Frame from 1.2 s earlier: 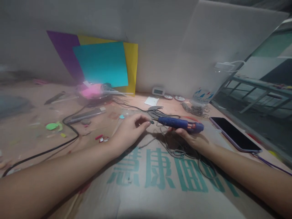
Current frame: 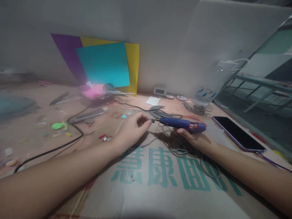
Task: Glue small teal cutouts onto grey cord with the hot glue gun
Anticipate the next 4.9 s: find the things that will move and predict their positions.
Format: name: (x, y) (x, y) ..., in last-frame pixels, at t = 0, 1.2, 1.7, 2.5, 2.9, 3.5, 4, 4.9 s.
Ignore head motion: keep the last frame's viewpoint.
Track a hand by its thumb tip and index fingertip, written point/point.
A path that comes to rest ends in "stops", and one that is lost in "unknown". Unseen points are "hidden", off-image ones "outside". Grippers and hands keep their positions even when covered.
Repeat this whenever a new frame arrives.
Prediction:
blue hot glue gun: (182, 124) (182, 124) (182, 124) (182, 123) (182, 124) (189, 101) (167, 92) (168, 98)
right hand: (175, 128)/(176, 129) (174, 128)/(177, 129) (175, 128)/(177, 129) (175, 127)/(177, 128) (175, 128)/(176, 129) (186, 106)/(181, 109) (167, 96)/(168, 96) (160, 124)/(158, 124)

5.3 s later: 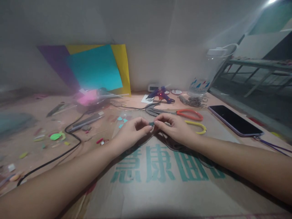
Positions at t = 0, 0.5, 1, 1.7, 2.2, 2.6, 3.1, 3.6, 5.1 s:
left hand: (152, 126)/(150, 128) (149, 122)/(151, 121) (148, 126)/(150, 126) (145, 121)/(141, 122) (147, 122)/(145, 125) (147, 120)/(149, 121) (148, 122)/(146, 126) (149, 125)/(151, 122) (144, 118)/(145, 127)

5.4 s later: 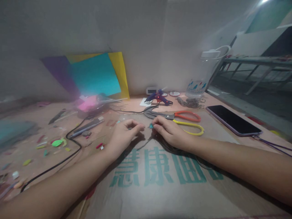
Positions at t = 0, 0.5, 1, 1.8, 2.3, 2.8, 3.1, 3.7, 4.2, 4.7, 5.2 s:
left hand: (145, 125)/(141, 130) (145, 125)/(141, 130) (141, 121)/(139, 128) (150, 133)/(150, 136) (145, 125)/(144, 130) (147, 126)/(145, 131) (146, 126)/(144, 131) (148, 127)/(145, 134) (149, 130)/(146, 135) (150, 132)/(146, 136) (148, 133)/(147, 138)
right hand: (154, 125)/(154, 129) (154, 126)/(154, 128) (153, 129)/(153, 131) (151, 131)/(152, 133) (150, 128)/(149, 132) (149, 128)/(150, 133) (154, 120)/(151, 124) (153, 129)/(152, 130) (152, 128)/(153, 125) (150, 131)/(152, 132) (150, 130)/(153, 135)

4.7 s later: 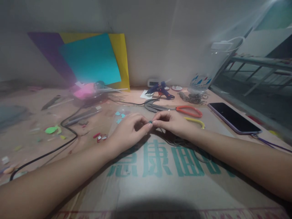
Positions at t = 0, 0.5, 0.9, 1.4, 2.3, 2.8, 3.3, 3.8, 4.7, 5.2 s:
left hand: (151, 125)/(147, 128) (149, 125)/(148, 131) (150, 121)/(144, 129) (151, 125)/(147, 132) (152, 125)/(148, 131) (150, 125)/(148, 130) (150, 122)/(146, 130) (151, 126)/(148, 132) (147, 117)/(146, 120) (143, 119)/(143, 124)
right hand: (151, 123)/(153, 124) (151, 122)/(153, 127) (154, 121)/(151, 115) (154, 125)/(151, 125) (152, 123)/(154, 125) (155, 118)/(155, 127) (155, 124)/(152, 125) (154, 120)/(153, 123) (154, 118)/(156, 124) (155, 116)/(156, 123)

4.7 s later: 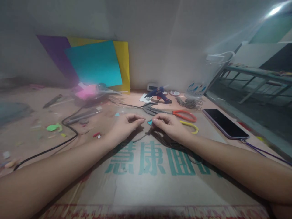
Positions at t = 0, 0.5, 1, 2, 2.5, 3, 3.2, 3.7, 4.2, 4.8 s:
left hand: (145, 119)/(144, 122) (141, 121)/(141, 125) (145, 117)/(138, 126) (140, 122)/(142, 123) (144, 119)/(142, 124) (140, 121)/(140, 124) (140, 123)/(142, 124) (145, 120)/(142, 125) (142, 115)/(135, 127) (145, 119)/(140, 124)
right hand: (151, 120)/(153, 126) (152, 118)/(153, 125) (155, 114)/(155, 122) (154, 117)/(154, 124) (153, 117)/(154, 124) (153, 117)/(153, 124) (153, 118)/(153, 124) (153, 118)/(153, 125) (149, 125)/(149, 128) (151, 122)/(151, 127)

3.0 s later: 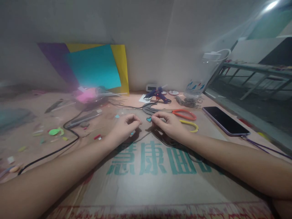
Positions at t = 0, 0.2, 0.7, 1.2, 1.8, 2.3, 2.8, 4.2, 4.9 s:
small teal cutout: (149, 119) (149, 119) (149, 120) (147, 128) (147, 125) (148, 122) (148, 122) (144, 121) (138, 115)
scissors with red and yellow handles: (177, 116) (177, 116) (177, 116) (177, 116) (177, 116) (177, 116) (177, 116) (174, 116) (168, 108)
left hand: (140, 122)/(140, 125) (140, 123)/(142, 125) (145, 120)/(141, 126) (142, 116)/(135, 127) (144, 119)/(140, 124) (139, 122)/(138, 124) (138, 116)/(137, 126) (144, 118)/(142, 125) (138, 113)/(138, 119)
right hand: (152, 118)/(153, 124) (152, 118)/(152, 124) (152, 118)/(152, 125) (149, 125)/(149, 128) (150, 123)/(150, 127) (151, 121)/(151, 124) (152, 120)/(152, 124) (177, 119)/(169, 111) (164, 113)/(164, 104)

